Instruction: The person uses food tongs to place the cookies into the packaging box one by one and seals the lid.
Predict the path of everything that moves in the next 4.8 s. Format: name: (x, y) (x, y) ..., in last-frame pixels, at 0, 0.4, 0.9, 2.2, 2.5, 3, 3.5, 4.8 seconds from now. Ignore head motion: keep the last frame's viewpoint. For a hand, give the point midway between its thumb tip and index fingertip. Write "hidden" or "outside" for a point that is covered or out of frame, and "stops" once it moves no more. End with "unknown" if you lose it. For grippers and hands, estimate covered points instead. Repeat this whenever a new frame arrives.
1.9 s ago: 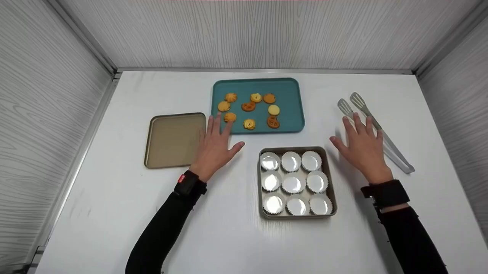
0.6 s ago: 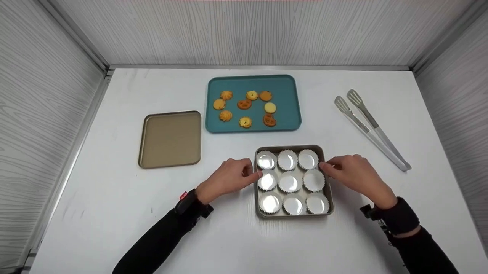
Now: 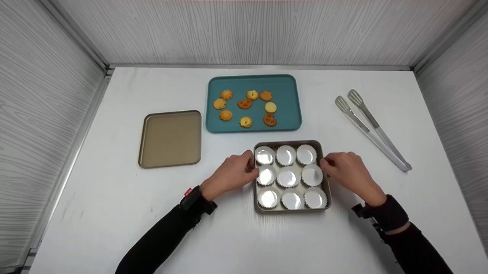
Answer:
square metal tin with paper liners: (291, 177) (287, 163) stops
food tongs: (374, 131) (374, 131) (374, 131) (374, 131) (370, 127) (371, 129) (369, 122) (308, 123)
left hand: (251, 165) (250, 149) (248, 144) stops
right hand: (325, 163) (321, 153) (317, 151) (354, 118) (365, 122) (371, 135) (366, 123) (309, 126)

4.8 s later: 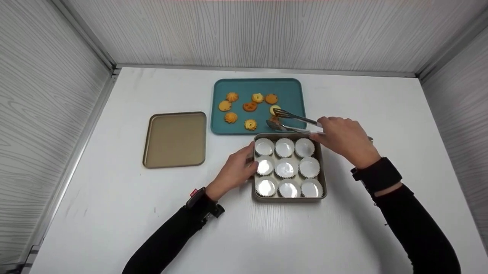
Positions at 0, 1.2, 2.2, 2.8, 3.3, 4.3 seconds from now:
food tongs: (314, 128) (323, 127) (318, 149) (312, 153) (311, 153) (318, 116)
brown pretzel-shaped cookie: (275, 121) (284, 117) (270, 139) (266, 144) (265, 150) (265, 150)
right hand: (314, 130) (324, 132) (317, 151) (311, 155) (310, 154) (317, 120)

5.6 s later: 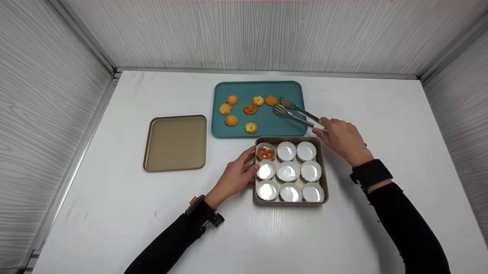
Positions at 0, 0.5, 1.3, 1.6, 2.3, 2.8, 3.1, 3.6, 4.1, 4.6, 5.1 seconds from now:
food tongs: (316, 123) (324, 125) (335, 140) (338, 147) (337, 160) (333, 160) (333, 160) (330, 132) (315, 112) (311, 109) (308, 110)
smooth round pale yellow cookie: (280, 109) (288, 107) (291, 120) (291, 128) (287, 148) (286, 151) stops
right hand: (315, 125) (325, 130) (335, 144) (337, 150) (335, 160) (333, 159) (332, 158) (329, 133) (315, 113) (308, 111) (305, 112)

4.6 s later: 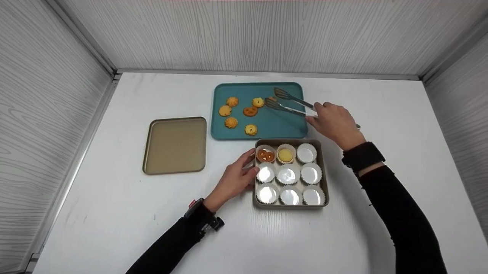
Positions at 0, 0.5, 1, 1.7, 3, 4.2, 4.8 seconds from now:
food tongs: (311, 111) (308, 112) (313, 113) (331, 130) (360, 166) (350, 160) (323, 119)
golden brown scalloped cookie: (271, 101) (272, 100) (275, 99) (285, 110) (306, 149) (305, 155) (305, 155)
right hand: (309, 113) (305, 114) (311, 114) (328, 131) (359, 165) (345, 156) (322, 119)

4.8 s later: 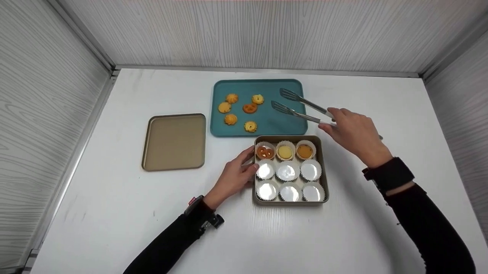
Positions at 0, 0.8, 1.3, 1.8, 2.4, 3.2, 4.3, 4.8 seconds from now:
food tongs: (323, 116) (294, 105) (291, 103) (292, 104) (296, 104) (299, 106) (317, 114) (330, 126)
yellow swirl cookie with dark speck: (258, 99) (258, 99) (258, 98) (260, 97) (263, 96) (266, 96) (280, 99) (284, 108)
right hand: (322, 116) (292, 110) (287, 109) (289, 109) (294, 109) (297, 110) (316, 120) (329, 131)

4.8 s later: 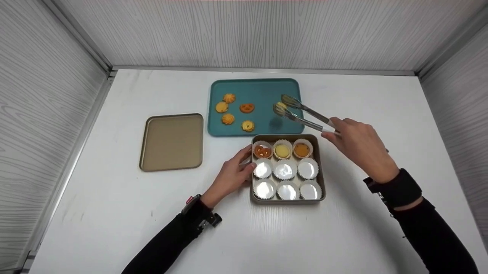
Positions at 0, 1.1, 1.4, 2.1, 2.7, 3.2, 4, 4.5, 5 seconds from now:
food tongs: (326, 125) (324, 167) (317, 172) (315, 173) (318, 167) (319, 145) (290, 127) stops
yellow swirl cookie with dark speck: (281, 107) (272, 153) (266, 163) (263, 167) stops
right hand: (325, 129) (322, 167) (318, 173) (313, 172) (317, 166) (317, 146) (289, 127) (286, 128) (290, 127)

